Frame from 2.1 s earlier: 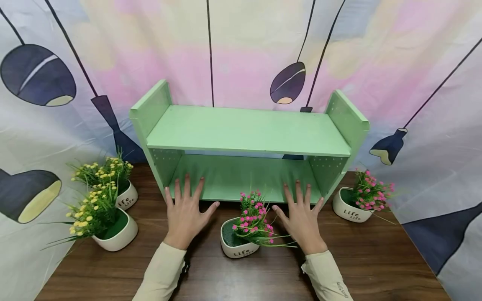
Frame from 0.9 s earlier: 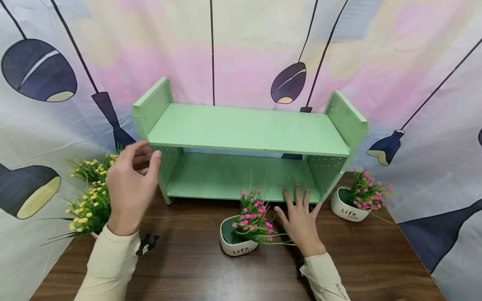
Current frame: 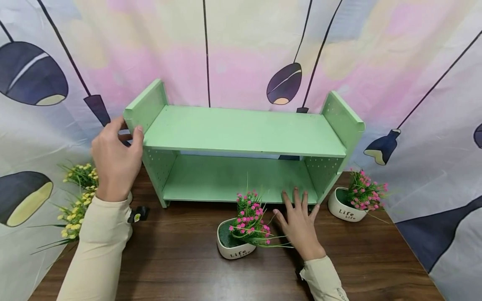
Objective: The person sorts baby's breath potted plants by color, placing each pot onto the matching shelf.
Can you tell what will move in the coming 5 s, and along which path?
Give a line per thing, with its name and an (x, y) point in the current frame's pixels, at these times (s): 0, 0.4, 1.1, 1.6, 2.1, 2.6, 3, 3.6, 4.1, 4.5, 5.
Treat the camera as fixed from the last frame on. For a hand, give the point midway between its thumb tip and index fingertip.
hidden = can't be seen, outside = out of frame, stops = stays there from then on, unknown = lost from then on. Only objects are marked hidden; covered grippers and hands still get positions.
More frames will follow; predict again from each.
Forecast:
pink baby's breath in white pot: (242, 232) (242, 232) (242, 232) (242, 232) (242, 232) (241, 230) (235, 213) (230, 188) (230, 178) (229, 177) (224, 177)

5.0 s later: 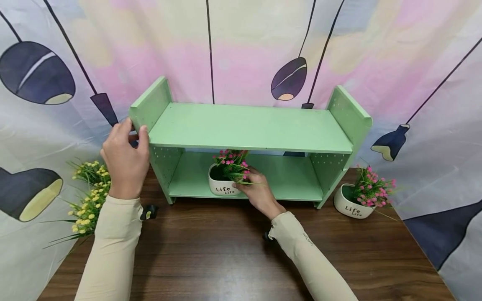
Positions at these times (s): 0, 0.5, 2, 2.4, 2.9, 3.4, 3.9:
right hand: (226, 177) (235, 181) (351, 214) (354, 228) (370, 213) (366, 212) (366, 211)

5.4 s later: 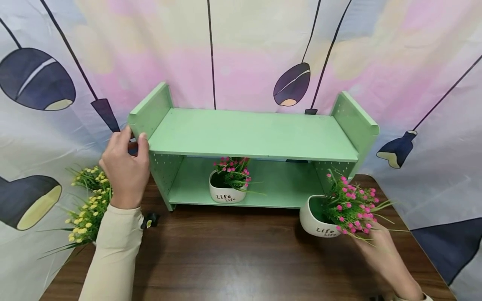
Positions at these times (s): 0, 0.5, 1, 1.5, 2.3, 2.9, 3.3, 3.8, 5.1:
pink baby's breath in white pot: (336, 211) (310, 200) (289, 186) (281, 183) stops
left hand: (134, 129) (134, 128) (134, 128) (134, 128) (134, 129) (134, 129) (133, 127) (133, 129) (102, 197)
right hand: (345, 226) (313, 210) (292, 196) (284, 195) (281, 196) (297, 194) (338, 183) (364, 143) (358, 144)

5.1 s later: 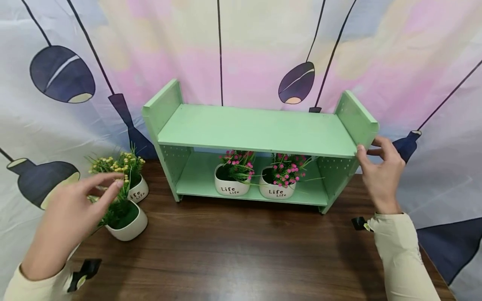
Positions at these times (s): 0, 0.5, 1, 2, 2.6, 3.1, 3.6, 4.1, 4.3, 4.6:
yellow baby's breath in white pot: (119, 214) (119, 214) (120, 209) (136, 210) (144, 208) (150, 209) stops
left hand: (117, 182) (118, 232) (100, 225) (128, 215) (131, 219) (131, 225) (135, 232) stops

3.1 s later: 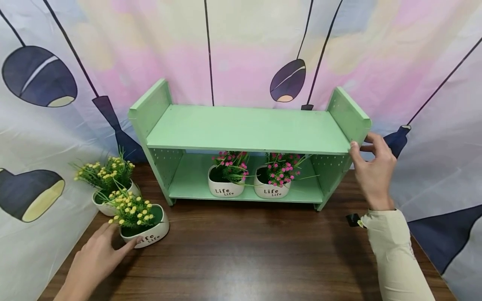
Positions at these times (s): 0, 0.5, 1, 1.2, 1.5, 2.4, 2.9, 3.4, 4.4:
yellow baby's breath in white pot: (140, 219) (140, 219) (140, 219) (140, 219) (143, 219) (156, 192) (167, 152) (188, 119) (217, 103)
left hand: (122, 232) (127, 240) (128, 241) (128, 241) (130, 242) (139, 219) (149, 179) (169, 142) (198, 117)

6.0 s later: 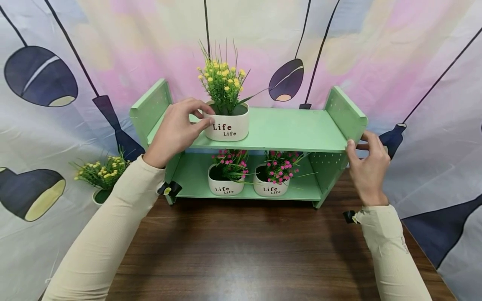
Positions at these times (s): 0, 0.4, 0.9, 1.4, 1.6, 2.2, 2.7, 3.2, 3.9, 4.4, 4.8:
yellow baby's breath in white pot: (106, 179) (106, 179) (106, 179) (106, 179) (106, 179) (114, 183) (113, 187) (109, 198) (120, 200) (130, 195) (149, 192)
left hand: (207, 117) (195, 115) (121, 150) (96, 191) (94, 196) (102, 203) (107, 207) (107, 216) (117, 221) (132, 222) (145, 218)

